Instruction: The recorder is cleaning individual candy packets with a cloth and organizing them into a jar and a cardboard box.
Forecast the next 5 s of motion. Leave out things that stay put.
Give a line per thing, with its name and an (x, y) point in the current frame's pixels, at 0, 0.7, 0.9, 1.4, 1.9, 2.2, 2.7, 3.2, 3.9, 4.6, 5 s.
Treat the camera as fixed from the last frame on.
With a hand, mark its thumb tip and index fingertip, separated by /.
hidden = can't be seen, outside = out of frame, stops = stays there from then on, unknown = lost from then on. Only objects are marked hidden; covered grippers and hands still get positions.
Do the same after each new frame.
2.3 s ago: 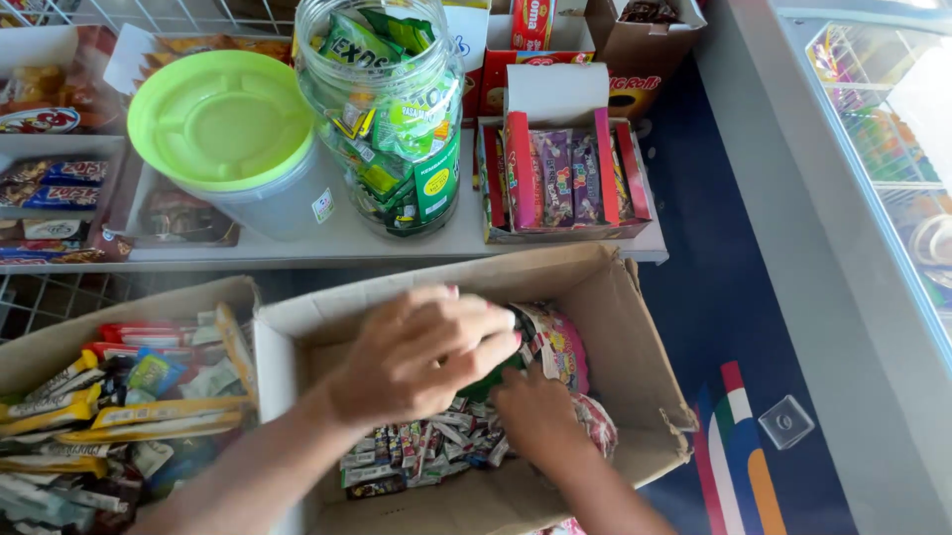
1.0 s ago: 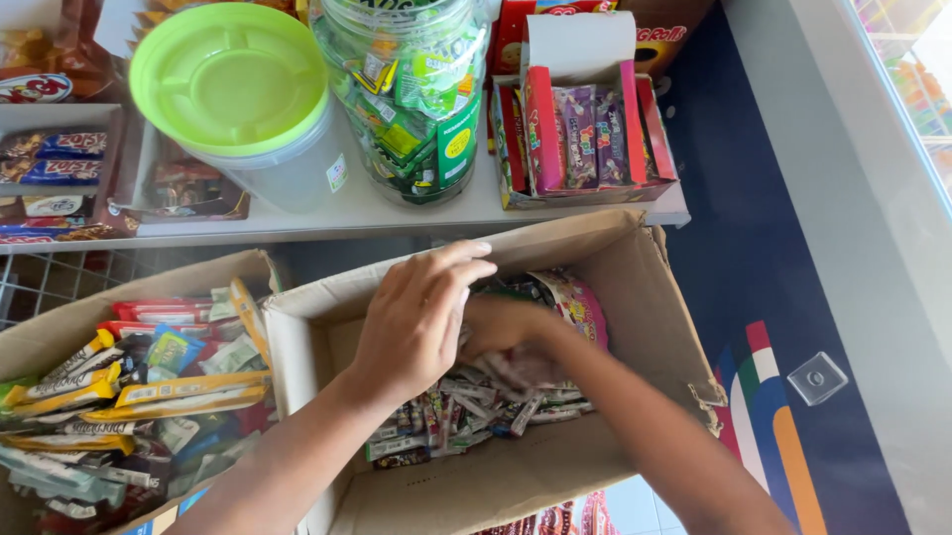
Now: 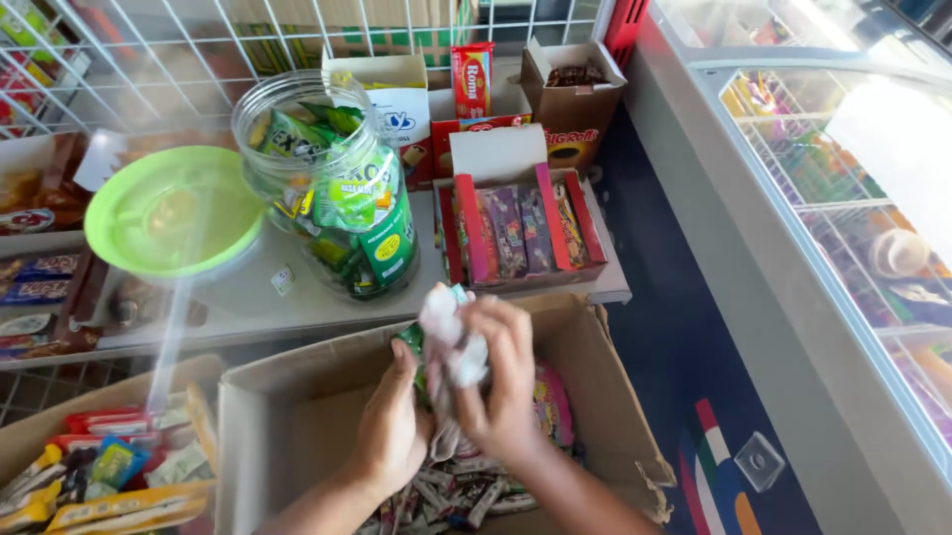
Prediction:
red and white checked cloth: (451, 349) (425, 432) (448, 384) (456, 317) (470, 369) (449, 402) (424, 372) (408, 399) (418, 368) (454, 462) (426, 408)
green Hexos candy packet: (412, 354) (407, 364) (390, 379) (403, 317) (425, 388) (416, 370) (376, 358) (394, 354) (384, 413) (382, 393) (384, 373)
left hand: (395, 346)/(443, 307) (351, 375)/(410, 319) (343, 379)/(403, 323) (328, 363)/(351, 310) (393, 374)/(431, 349) (386, 371)/(420, 322) (325, 350)/(391, 319) (345, 368)/(418, 345) (361, 402)/(377, 338) (366, 395)/(346, 340) (359, 404)/(387, 340)
right hand: (449, 371)/(460, 324) (429, 457)/(389, 430) (472, 402)/(434, 369) (425, 362)/(424, 314) (456, 386)/(440, 342) (447, 419)/(432, 370) (431, 394)/(395, 366) (417, 417)/(375, 387) (423, 405)/(382, 368) (441, 394)/(425, 361) (416, 433)/(386, 399)

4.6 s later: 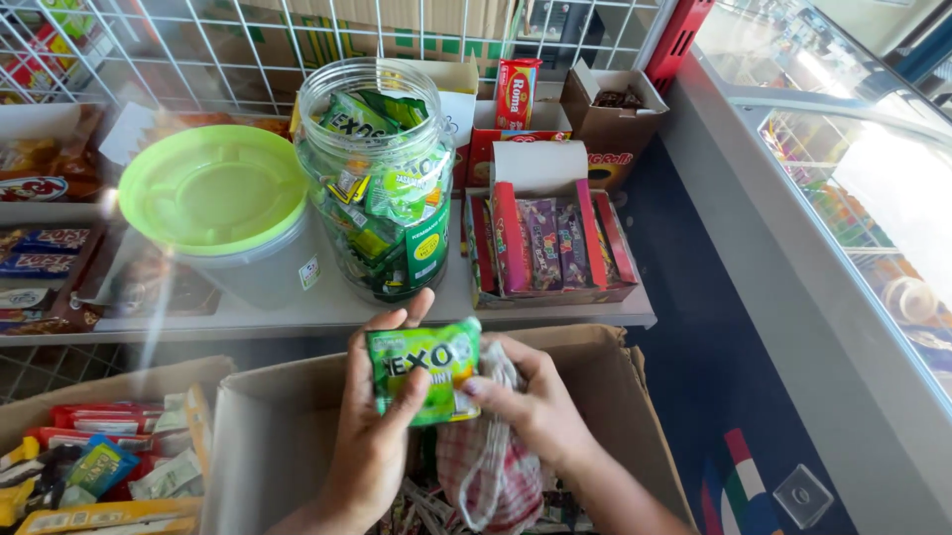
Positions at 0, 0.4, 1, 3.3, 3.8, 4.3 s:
red and white checked cloth: (488, 453) (471, 392) (495, 353) hidden hidden hidden
green Hexos candy packet: (424, 373) (432, 351) (465, 415) (339, 70) (384, 96) hidden
left hand: (416, 370)/(396, 312) (408, 379)/(432, 319) (453, 416)/(435, 325) (312, 66)/(325, 28) (372, 85)/(371, 62) (430, 98)/(429, 70)
right hand: (480, 381)/(463, 347) (456, 418)/(434, 377) (496, 366)/(474, 312) unknown

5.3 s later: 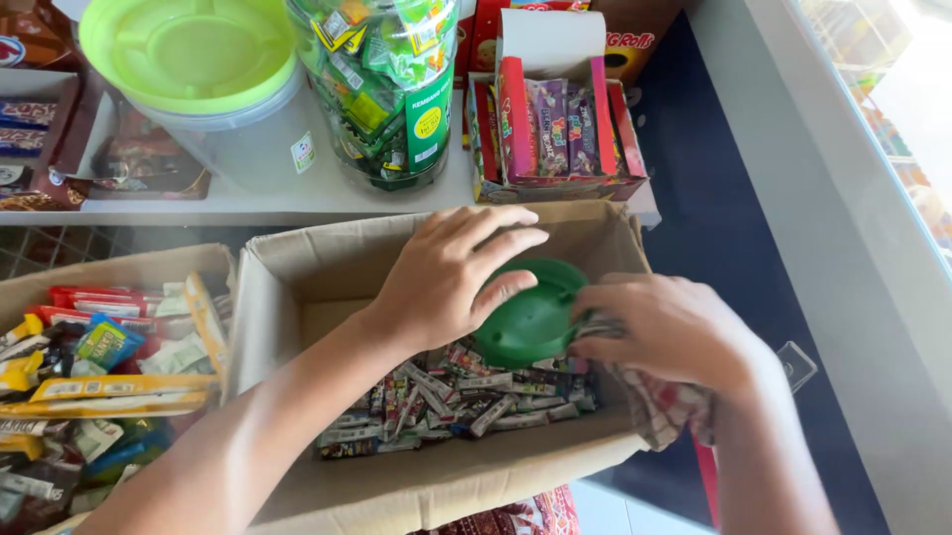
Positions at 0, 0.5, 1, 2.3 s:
red and white checked cloth: (662, 398) (659, 330) (620, 309) (579, 29)
dark green jar lid: (531, 314) (562, 217) (495, 137) outside
left hand: (519, 276)/(535, 241) (528, 273)/(550, 227) (428, 167)/(395, 93) (420, 56)/outside
right hand: (573, 354)/(575, 312) (606, 293)/(615, 211) (589, 218)/(599, 135) (459, 49)/outside

